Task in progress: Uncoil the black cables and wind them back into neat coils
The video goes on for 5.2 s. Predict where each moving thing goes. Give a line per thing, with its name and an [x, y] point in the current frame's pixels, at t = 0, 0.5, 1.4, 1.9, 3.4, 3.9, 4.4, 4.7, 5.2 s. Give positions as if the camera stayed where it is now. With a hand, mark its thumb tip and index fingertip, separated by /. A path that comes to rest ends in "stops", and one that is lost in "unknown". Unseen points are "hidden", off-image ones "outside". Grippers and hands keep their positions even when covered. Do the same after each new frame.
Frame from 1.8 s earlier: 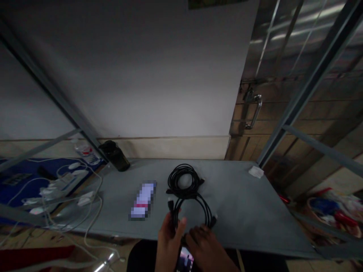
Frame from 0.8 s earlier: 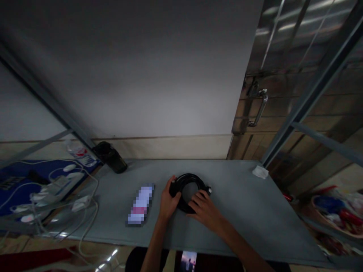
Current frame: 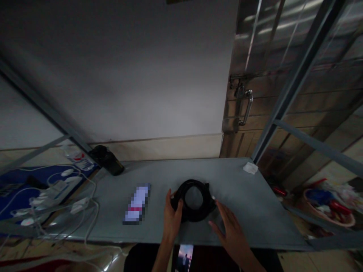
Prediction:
black cable: [193, 200] [211, 193] [216, 194] [216, 194] [216, 194] [216, 194] [216, 194] [216, 194] [223, 177]
left hand: [179, 198]/[171, 188] [197, 190]/[199, 179] [163, 210]/[163, 208] [171, 214]/[171, 210] unknown
right hand: [212, 220]/[218, 201] [222, 209]/[230, 191] [268, 213]/[271, 206] [264, 214]/[268, 208] [262, 214]/[266, 210] [262, 214]/[266, 210] unknown

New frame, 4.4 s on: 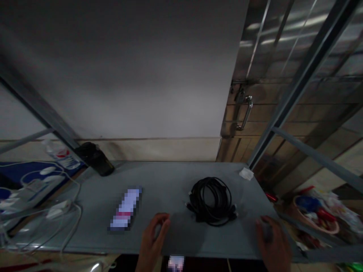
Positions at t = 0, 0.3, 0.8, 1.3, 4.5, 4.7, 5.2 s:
black cable: [211, 201] [211, 201] [220, 183] [221, 182] [176, 225] [176, 225] [175, 205]

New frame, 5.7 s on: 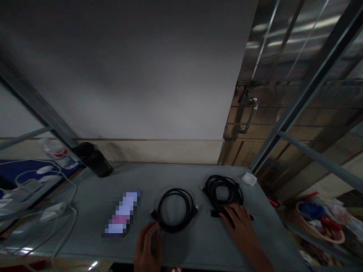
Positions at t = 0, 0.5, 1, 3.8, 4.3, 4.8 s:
black cable: [223, 195] [224, 194] [224, 189] hidden hidden [188, 255]
right hand: [223, 215]/[222, 207] [221, 215]/[221, 207] [220, 205]/[219, 199] unknown

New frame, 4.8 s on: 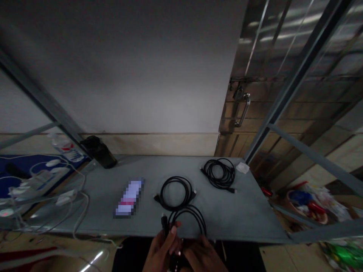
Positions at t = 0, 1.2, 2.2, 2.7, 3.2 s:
black cable: [187, 225] [177, 185] [174, 181] stops
black cable: [221, 174] [221, 174] [222, 170] [234, 183] [191, 222]
left hand: [173, 228]/[178, 227] [176, 201]/[179, 193] [168, 195]/[168, 187] [169, 199]/[169, 192] [177, 227]/[182, 224]
right hand: [177, 269]/[180, 256] [178, 203]/[177, 199] [222, 183]/[221, 183] [251, 191]/[244, 193] [193, 257]/[185, 240]

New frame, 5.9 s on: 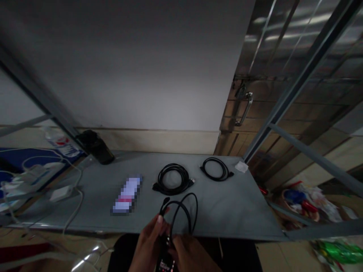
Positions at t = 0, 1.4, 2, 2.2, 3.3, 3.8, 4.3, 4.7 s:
black cable: [181, 215] [176, 176] stops
black cable: [216, 169] [216, 169] [226, 199] [226, 211] [217, 230] [228, 217] [225, 217] [201, 215]
right hand: [172, 251]/[167, 242] [179, 190]/[183, 177] [216, 211]/[218, 207] [216, 227]/[216, 224] outside unknown

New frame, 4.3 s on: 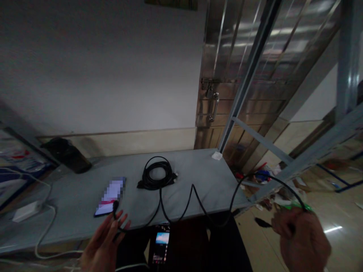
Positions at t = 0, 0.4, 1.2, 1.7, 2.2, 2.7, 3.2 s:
black cable: [194, 189] [180, 197] [160, 167] [159, 174] [165, 182] [169, 186] [169, 186]
left hand: [117, 224]/[116, 214] [154, 205]/[156, 200] [148, 172]/[146, 167] [150, 176]/[145, 170] [156, 180]/[155, 172] [154, 176]/[155, 175] [147, 175]/[149, 175]
right hand: [293, 210]/[289, 227] [185, 210]/[183, 209] [163, 183]/[161, 183] [156, 195]/[160, 183] [171, 209]/[171, 198] outside/[167, 251] [172, 262]/[164, 246]

